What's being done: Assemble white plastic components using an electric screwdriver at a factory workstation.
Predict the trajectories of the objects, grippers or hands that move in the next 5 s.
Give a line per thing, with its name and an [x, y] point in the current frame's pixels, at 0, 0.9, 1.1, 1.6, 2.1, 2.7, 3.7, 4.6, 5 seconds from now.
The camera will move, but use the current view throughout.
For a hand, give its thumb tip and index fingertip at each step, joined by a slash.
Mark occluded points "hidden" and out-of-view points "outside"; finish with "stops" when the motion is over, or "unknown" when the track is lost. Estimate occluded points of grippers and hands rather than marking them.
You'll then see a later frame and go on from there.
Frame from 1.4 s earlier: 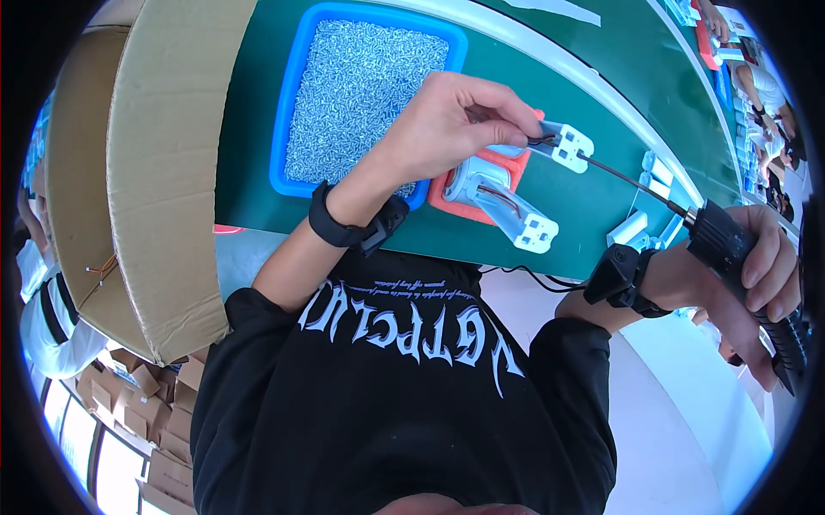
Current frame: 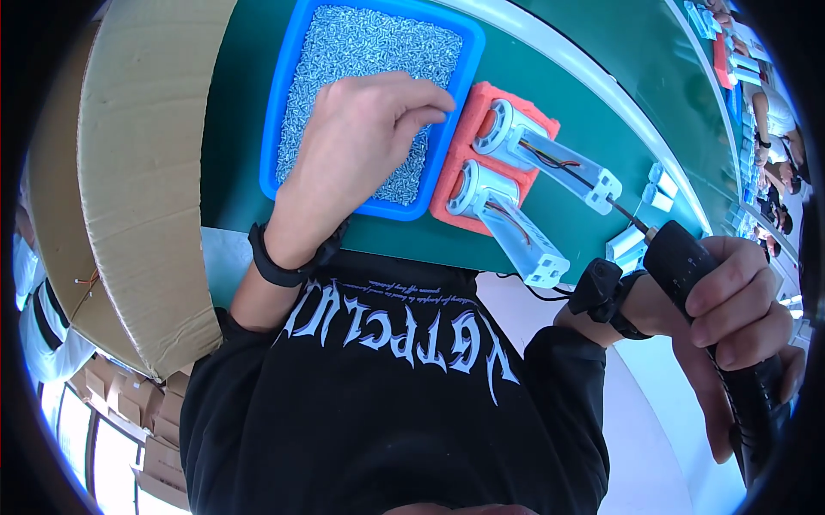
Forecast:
black electric screwdriver: [717, 315] [739, 327] [733, 317] [726, 319] [719, 329] [714, 315] [730, 306] [717, 311] [711, 314]
left hand: [427, 113]/[439, 106] [517, 154]/[534, 143] [520, 158]/[539, 149] [522, 143]/[547, 151] [416, 137]/[426, 123] [427, 129]/[421, 125] [519, 149]/[536, 138] [510, 167]/[541, 129] [511, 164]/[532, 132]
right hand: [691, 452]/[769, 396] [733, 438]/[754, 396] [735, 431]/[768, 389] [724, 443]/[766, 400] [686, 463]/[759, 418] [682, 465]/[776, 400] [730, 423]/[776, 371] [708, 445]/[776, 381] [706, 439]/[769, 387]

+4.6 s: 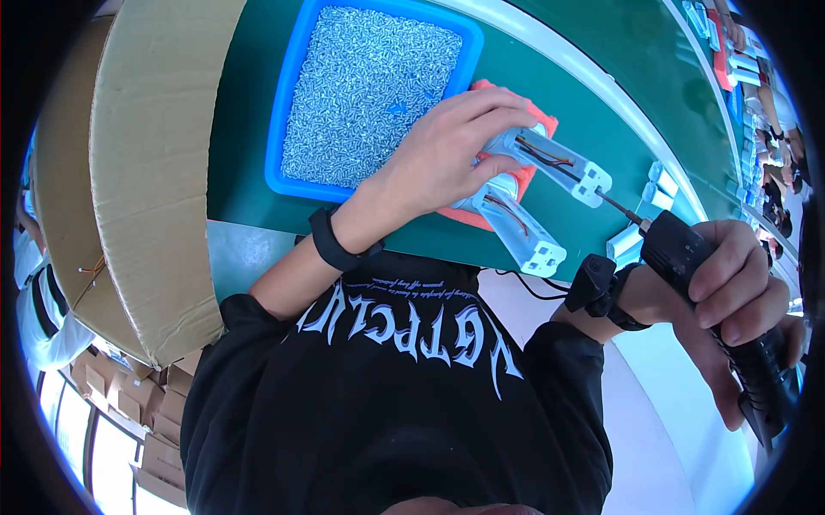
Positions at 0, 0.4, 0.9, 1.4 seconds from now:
right hand: [712, 437]/[781, 362] [711, 429]/[774, 368] [697, 441]/[758, 390] [706, 429]/[774, 370]

